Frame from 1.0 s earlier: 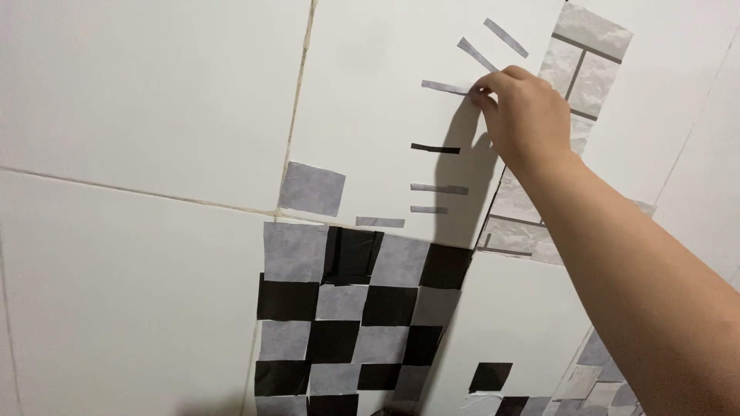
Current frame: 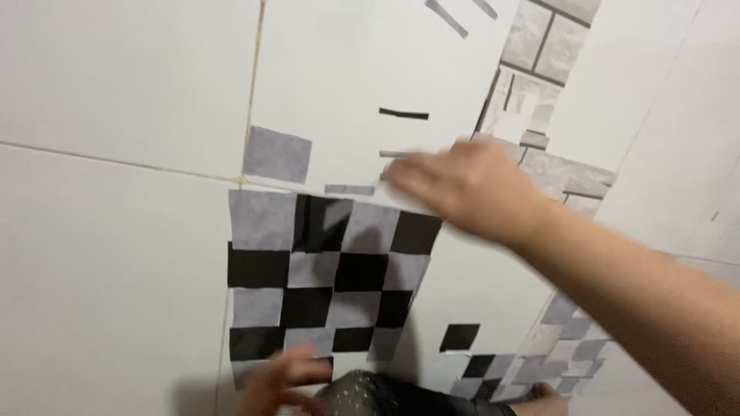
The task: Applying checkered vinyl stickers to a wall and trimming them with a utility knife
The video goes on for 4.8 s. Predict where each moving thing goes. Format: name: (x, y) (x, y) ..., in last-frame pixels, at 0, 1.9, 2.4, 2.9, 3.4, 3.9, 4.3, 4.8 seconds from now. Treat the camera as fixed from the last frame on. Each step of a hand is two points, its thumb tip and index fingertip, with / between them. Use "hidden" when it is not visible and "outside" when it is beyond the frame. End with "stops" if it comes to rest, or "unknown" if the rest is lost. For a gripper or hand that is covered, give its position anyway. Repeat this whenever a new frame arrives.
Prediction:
narrow gray vinyl strip: hidden outside (287, 379) (285, 350) stops
left hand: (311, 381)/(311, 348) outside (303, 377)/(311, 390) (284, 365)/(293, 381) (289, 361)/(297, 378) (287, 355)/(293, 379) stops
right hand: (403, 177)/(387, 176) outside outside outside outside outside outside outside

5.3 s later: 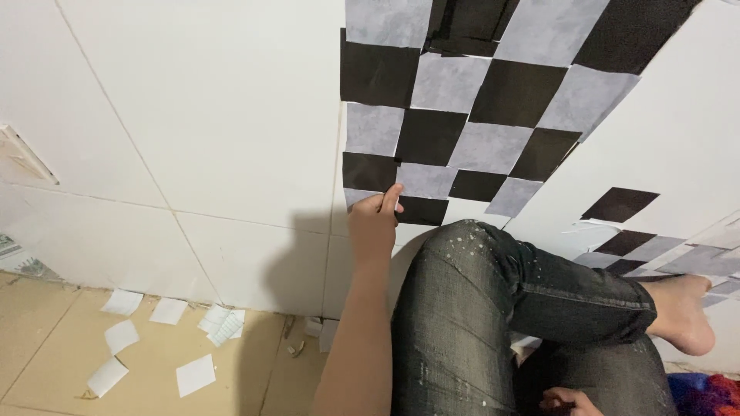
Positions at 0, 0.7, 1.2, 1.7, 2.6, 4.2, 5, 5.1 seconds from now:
silver and black utility knife: hidden hidden (480, 273) (434, 193) (432, 182) hidden hidden hidden
left hand: (398, 186)/(402, 216) (403, 179)/(403, 207) (398, 180)/(399, 211) (395, 186)/(401, 202) (394, 193)/(400, 211) (398, 193)/(400, 206) stops

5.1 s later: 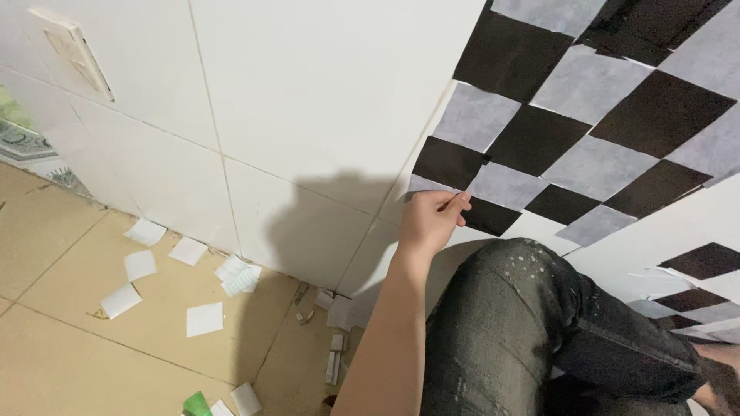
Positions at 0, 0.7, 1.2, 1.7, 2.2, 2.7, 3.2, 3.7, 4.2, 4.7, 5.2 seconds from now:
silver and black utility knife: hidden (531, 228) (530, 210) (528, 184) (511, 182) (506, 183) (506, 181) (504, 177) (517, 164) (519, 216) (514, 211)
left hand: (465, 199)/(469, 209) (461, 203)/(471, 213) (464, 205)/(470, 217) (466, 207)/(470, 216) (469, 204)/(471, 214) (467, 204)/(472, 214) (466, 202)/(470, 219) (464, 201)/(464, 217) (468, 197)/(459, 222) (467, 194)/(468, 209) (468, 193)/(472, 212)

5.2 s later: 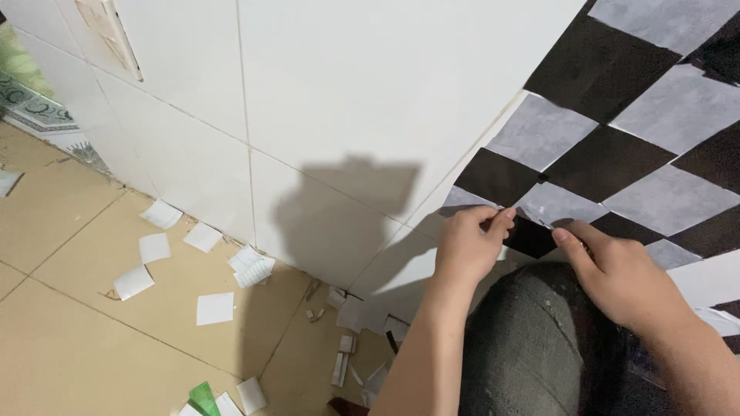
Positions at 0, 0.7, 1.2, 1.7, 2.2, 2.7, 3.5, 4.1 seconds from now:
right hand: (559, 238)/(555, 242) (546, 237)/(552, 241) (540, 237)/(550, 238) (542, 240)/(558, 242) (537, 239)/(555, 238) stops

